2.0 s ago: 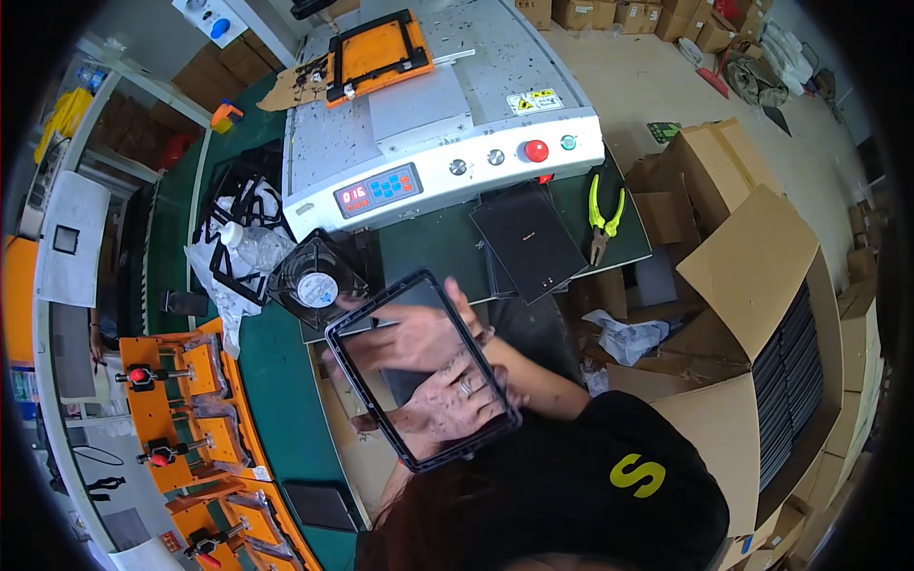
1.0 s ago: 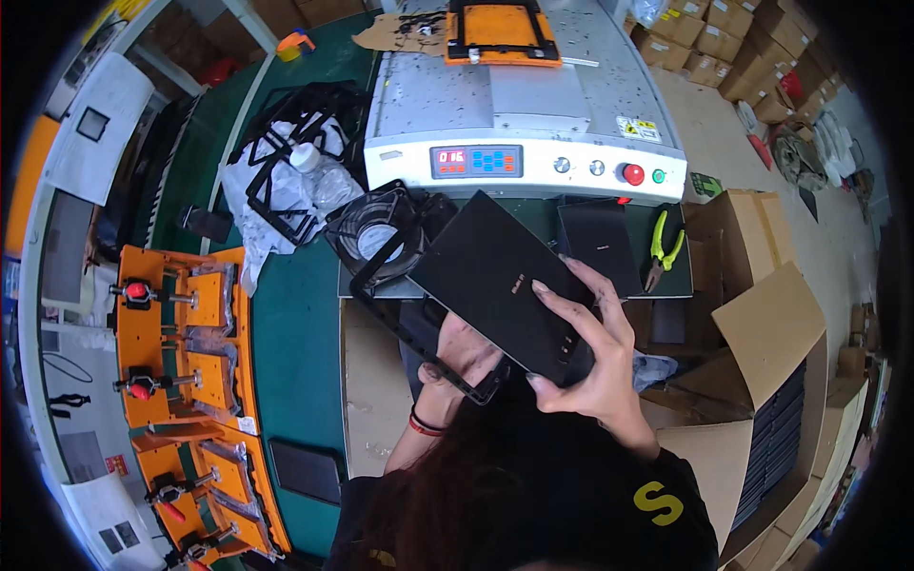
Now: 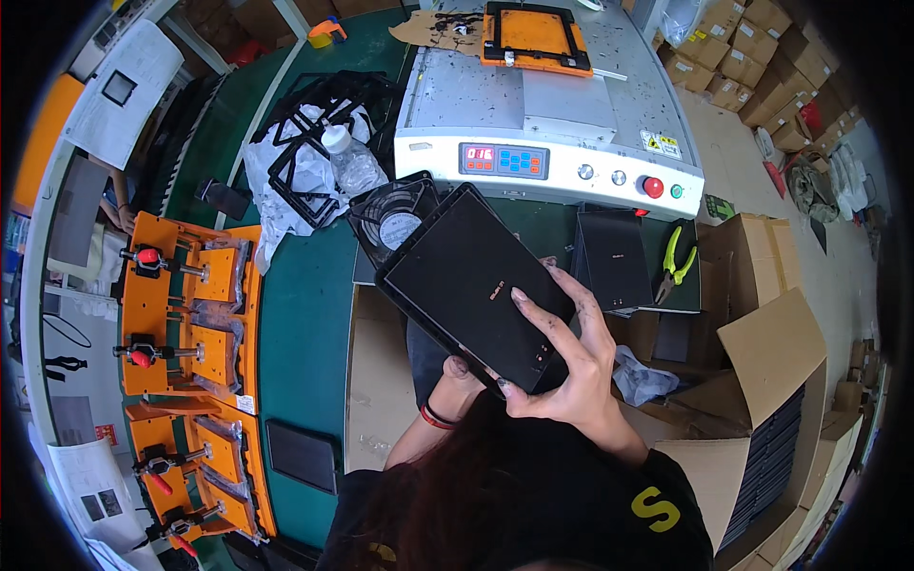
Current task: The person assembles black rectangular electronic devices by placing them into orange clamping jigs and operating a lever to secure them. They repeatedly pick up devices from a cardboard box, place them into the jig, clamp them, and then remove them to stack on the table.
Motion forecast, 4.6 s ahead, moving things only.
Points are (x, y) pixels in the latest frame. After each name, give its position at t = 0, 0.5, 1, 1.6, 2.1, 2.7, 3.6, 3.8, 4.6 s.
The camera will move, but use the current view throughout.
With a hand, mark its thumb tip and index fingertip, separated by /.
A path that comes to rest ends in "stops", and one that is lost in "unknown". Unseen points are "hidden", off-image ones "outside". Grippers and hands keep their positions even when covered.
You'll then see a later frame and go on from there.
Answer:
black rectangular plastic frame: (476, 290) (474, 293) (474, 300) (433, 291) (348, 377) (295, 426) (288, 351) (263, 352) (248, 351)
flat black panel: (481, 288) (479, 292) (470, 298) (426, 275) (335, 386) (283, 441) (278, 357) (256, 356) (244, 354)
red-handled toggle clamp lever: (140, 357) (140, 357) (140, 357) (140, 357) (140, 357) (140, 357) (97, 340) stops
right hand: (511, 378)/(522, 297) (506, 376)/(518, 297) (547, 310)/(548, 253) (454, 240)/(446, 242) (345, 358)/(344, 332) (342, 465)/(306, 464) (305, 374)/(290, 374) (261, 366)/(252, 363) (230, 360)/(232, 363)

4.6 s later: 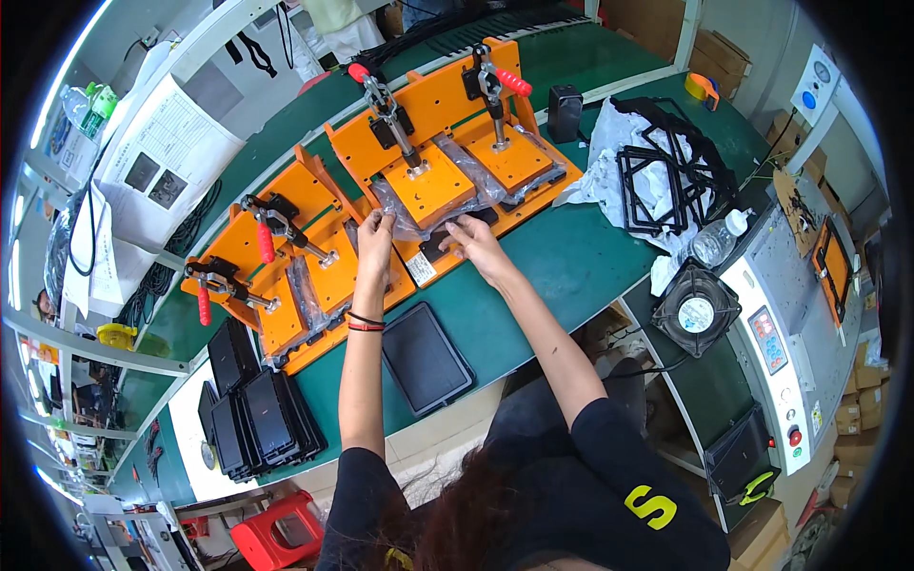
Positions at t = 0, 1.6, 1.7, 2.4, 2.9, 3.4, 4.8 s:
black rectangular plastic frame: (454, 233) (457, 228) (456, 242) (527, 305) (527, 305) (527, 305) (535, 299)
flat black panel: (454, 233) (457, 228) (456, 242) (527, 305) (527, 305) (527, 305) (535, 299)
left hand: (388, 212)/(395, 216) (378, 186)/(406, 179) (374, 193)/(391, 197) (364, 222)/(396, 231) (368, 200)/(393, 186) (367, 212)/(391, 205) (522, 261)/(501, 223)
right hand: (447, 227)/(440, 228) (462, 221)/(457, 232) (478, 254)/(472, 266) (566, 294)/(564, 312) (471, 147)/(443, 156) (448, 141)/(442, 141) (559, 344)/(563, 349)

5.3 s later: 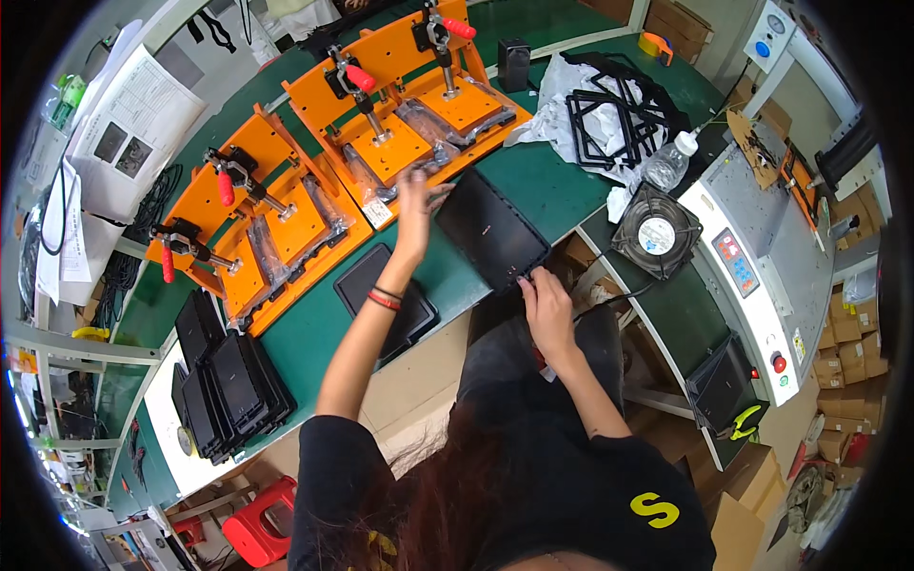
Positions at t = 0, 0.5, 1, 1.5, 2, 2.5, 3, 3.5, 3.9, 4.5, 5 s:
black rectangular plastic frame: (491, 230) (403, 277) (380, 277) (386, 297) (386, 300) hidden hidden hidden hidden (392, 306) (392, 306)
flat black panel: (491, 230) (403, 277) (380, 277) (386, 297) (386, 300) hidden hidden hidden hidden (392, 306) (392, 306)
black rectangular plastic frame: hidden hidden hidden hidden hidden hidden hidden outside (809, 494) (597, 388) (594, 420)
left hand: (414, 175)/(423, 164) (261, 282)/(280, 227) (301, 235)/(307, 212) (346, 240)/(349, 222) (351, 250)/(343, 227) (695, 337)/(700, 300) (697, 300)/(691, 271) (697, 299)/(690, 272) (722, 390)/(731, 339) (561, 303)/(577, 325) (594, 371)/(593, 378)
right hand: (522, 281)/(530, 280) (507, 294)/(504, 303) (422, 320)/(434, 321) (408, 346)/(427, 349) (412, 350)/(432, 352) (685, 409)/(699, 401) outside outside (775, 549)/(766, 538) (615, 438)/(610, 423) (591, 453)/(583, 439)

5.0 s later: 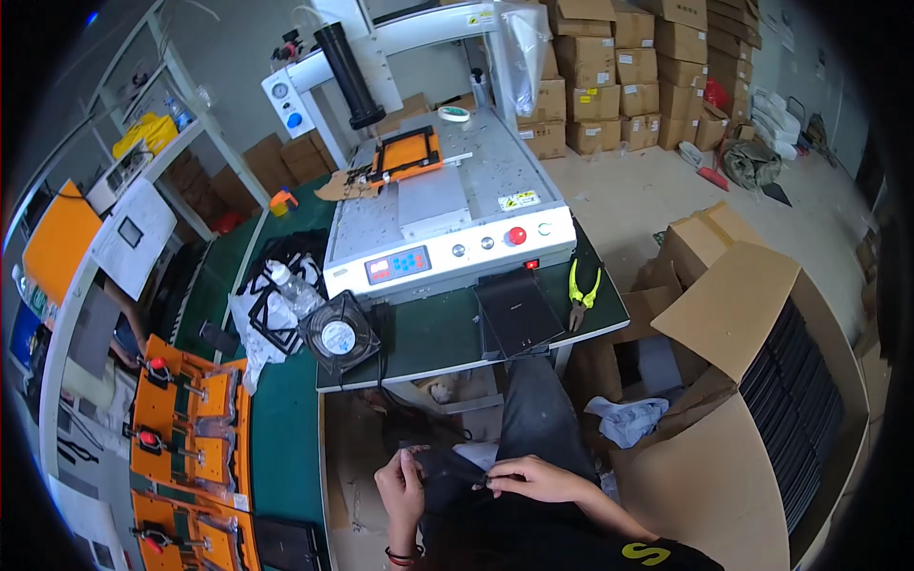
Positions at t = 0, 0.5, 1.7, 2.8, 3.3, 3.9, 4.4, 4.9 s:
black rectangular plastic frame: (407, 153) (407, 153) (400, 165) (258, 455) (283, 421) (291, 400) (253, 432) (249, 554)
black rectangular plastic frame: (447, 473) (450, 458) (462, 421) (402, 180) (392, 176) stops
left hand: (405, 451)/(423, 450) (421, 439)/(432, 436) (430, 164)/(371, 143) (279, 495)/(217, 487) (303, 463)/(234, 436) (320, 439)/(240, 418) (274, 443)/(245, 466) (265, 555)/outside
right hand: (493, 484)/(483, 482) (487, 471)/(482, 469) (502, 439)/(499, 435) (413, 206)/(415, 200) (507, 202)/(504, 178) (539, 246)/(553, 210) (315, 460)/(306, 446) (299, 543)/(295, 535)

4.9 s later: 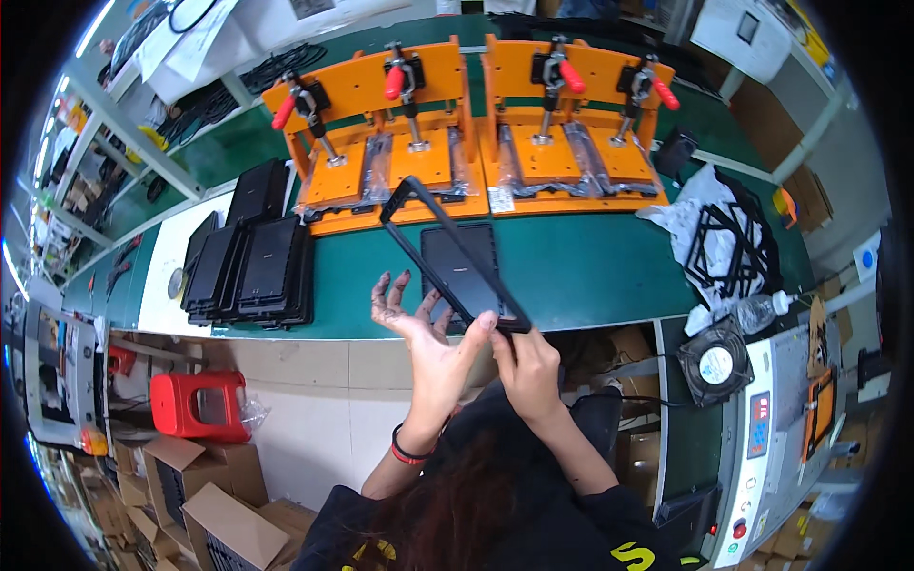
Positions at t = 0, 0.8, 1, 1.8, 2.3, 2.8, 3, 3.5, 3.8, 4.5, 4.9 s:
black rectangular plastic frame: (454, 257) (534, 266) (534, 266) (527, 269) (557, 275) (574, 279) (581, 281) (564, 280) (558, 281) (429, 303) (344, 236)
red-handled toggle clamp lever: (394, 83) hidden hidden (391, 10) (391, 11) (391, 11) (391, 11) (379, 1) (401, 76) (394, 82) (394, 82)
red-handled toggle clamp lever: (283, 111) (283, 111) (283, 111) (283, 111) (283, 111) (283, 111) (283, 111) (283, 111) (283, 111) (275, 92) (295, 48)
left hand: (474, 308)/(395, 272) outside outside/(408, 13) outside (416, 228)/(415, 196) (431, 227)/(420, 194) (402, 127)/(391, 98) outside (453, 67)/(454, 63) (300, 76)/(257, 66) (278, 30)/(285, 24)
right hand: (493, 336)/(503, 328) (557, 327)/(546, 341) (558, 327)/(545, 343) (554, 326)/(541, 340) (580, 334)/(568, 349) unknown

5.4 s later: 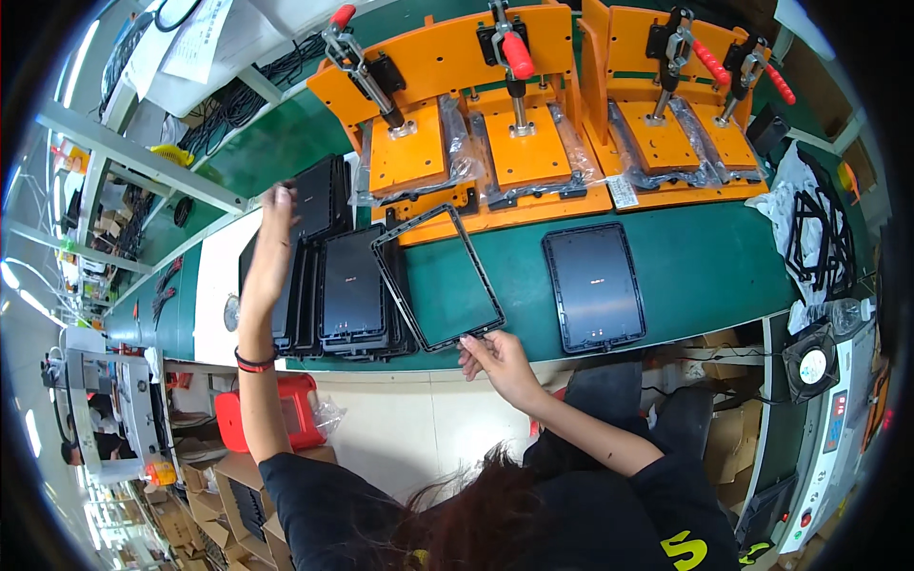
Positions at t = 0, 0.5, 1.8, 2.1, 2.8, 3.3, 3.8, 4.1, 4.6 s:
black rectangular plastic frame: (437, 278) (525, 291) (769, 442) (752, 445) (759, 450) (751, 390) (626, 309) (490, 278) (437, 204)
flat black panel: hidden hidden (789, 503) (788, 476) (764, 453) (760, 395) (632, 311) (492, 279) (437, 204)
left hand: (282, 195)/(299, 186) (441, 327)/(509, 234) (776, 409)/(783, 425) (768, 423)/(755, 408) (760, 397)/(785, 432) (742, 382)/(740, 337) (590, 305)/(569, 265) (447, 267)/(454, 253) (375, 250)/(386, 241)
right hand: (466, 337)/(462, 350) (557, 375)/(544, 388) (752, 547)/(760, 546) (736, 517)/(752, 505) (761, 520)/(786, 502) (759, 438)/(758, 407) (668, 349)/(676, 304) (511, 361)/(499, 324) (422, 228)/(421, 215)

